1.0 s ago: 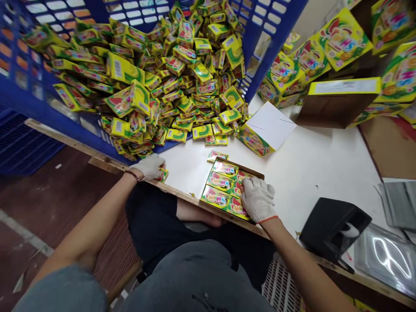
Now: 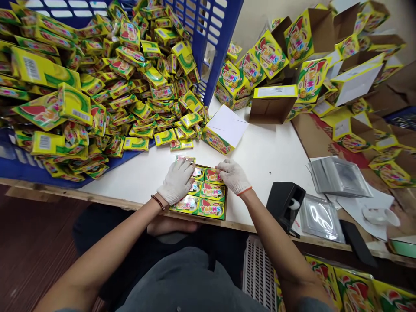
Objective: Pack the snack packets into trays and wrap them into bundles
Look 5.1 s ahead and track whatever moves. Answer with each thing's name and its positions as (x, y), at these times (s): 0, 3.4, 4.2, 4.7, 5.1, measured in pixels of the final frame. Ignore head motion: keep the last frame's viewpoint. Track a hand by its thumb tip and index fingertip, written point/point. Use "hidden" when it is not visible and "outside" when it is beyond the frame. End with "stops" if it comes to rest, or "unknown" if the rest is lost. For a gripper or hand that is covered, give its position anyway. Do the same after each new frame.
yellow-green tray of snack packets: (200, 192) (199, 207) (202, 193) (205, 198) (199, 196)
yellow snack packet: hidden (158, 198) (169, 180) (188, 178) (189, 179)
yellow snack packet: hidden (200, 167) (187, 188) hidden hidden
left hand: (192, 179)/(196, 167) (163, 205)/(161, 203) (160, 174)/(171, 175) (182, 184)/(185, 185) (143, 156)/(142, 151)
right hand: (217, 172)/(212, 172) (198, 157)/(200, 159) (178, 199)/(182, 199) (193, 173)/(187, 170) (185, 183)/(185, 188)

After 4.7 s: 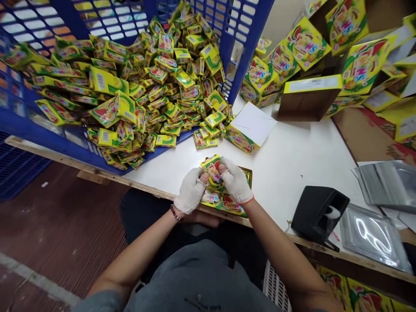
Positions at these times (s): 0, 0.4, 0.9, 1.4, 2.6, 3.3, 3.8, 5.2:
yellow-green tray of snack packets: (228, 189) (222, 187) stops
yellow snack packet: (166, 140) (169, 141) (208, 153) (210, 162) hidden hidden hidden hidden
left hand: (207, 173)/(209, 176) (172, 149)/(171, 144) (208, 154)/(207, 152) (209, 164)/(206, 152) unknown
right hand: (217, 164)/(211, 162) (208, 175)/(208, 180) (221, 160)/(220, 148) (213, 158)/(210, 159) (216, 166)/(218, 151) (239, 187)/(235, 190) (228, 193)/(225, 189) (241, 172)/(239, 164)

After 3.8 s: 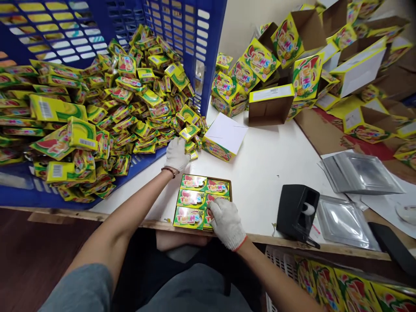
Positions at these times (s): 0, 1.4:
left hand: (189, 156)/(188, 147) (193, 173)/(192, 153)
right hand: (211, 212)/(208, 207) (220, 187)/(218, 180)

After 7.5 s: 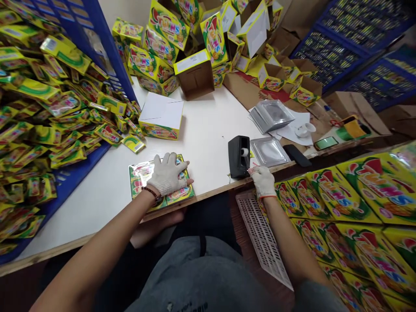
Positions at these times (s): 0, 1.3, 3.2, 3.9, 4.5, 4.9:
yellow-green tray of snack packets: (161, 182) (160, 182) (176, 166) (169, 160) (170, 160) (173, 164)
clear plastic lid: (160, 180) (159, 181) (175, 165) (169, 159) (170, 159) (172, 163)
left hand: (191, 180)/(187, 163) (185, 173)/(187, 162) (155, 176)/(157, 165) (170, 189)/(173, 189) (172, 187)/(173, 189) (172, 191)/(175, 193)
right hand: (249, 168)/(251, 173) (186, 175)/(193, 175) (172, 194)/(165, 178) unknown

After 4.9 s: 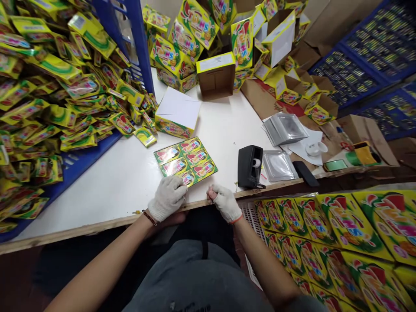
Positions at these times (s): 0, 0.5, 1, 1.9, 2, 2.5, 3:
yellow-green tray of snack packets: (186, 163) (185, 163) (187, 163) (183, 162) (184, 157) (188, 152) (188, 151)
clear plastic lid: (186, 162) (185, 162) (187, 162) (183, 161) (184, 156) (188, 151) (188, 150)
left hand: (182, 191)/(184, 193) (187, 192)/(194, 186) (197, 184)/(194, 184) (178, 187)/(186, 184) (182, 184)/(190, 182) (194, 178)/(200, 175) (194, 178)/(197, 179)
right hand: (209, 191)/(209, 196) (195, 183)/(200, 193) (207, 174)/(209, 177) (200, 196)/(192, 185) (218, 196)/(212, 186) (261, 177)/(257, 179) (254, 191)/(253, 195)

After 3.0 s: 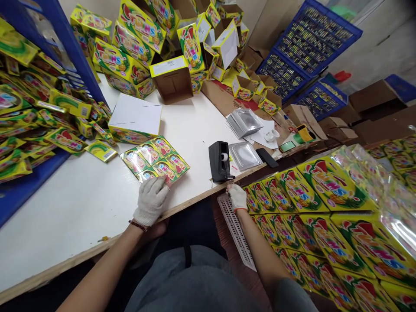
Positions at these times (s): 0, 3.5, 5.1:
yellow-green tray of snack packets: (155, 162) (399, 151) hidden
empty cardboard tray with white bottom: (135, 120) (135, 120) (147, 195)
clear plastic lid: (155, 161) (403, 145) hidden
left hand: (166, 189)/(169, 188) (152, 200)/(155, 193) (132, 210)/(109, 197)
right hand: (228, 187)/(228, 191) outside (130, 154)/(123, 148)

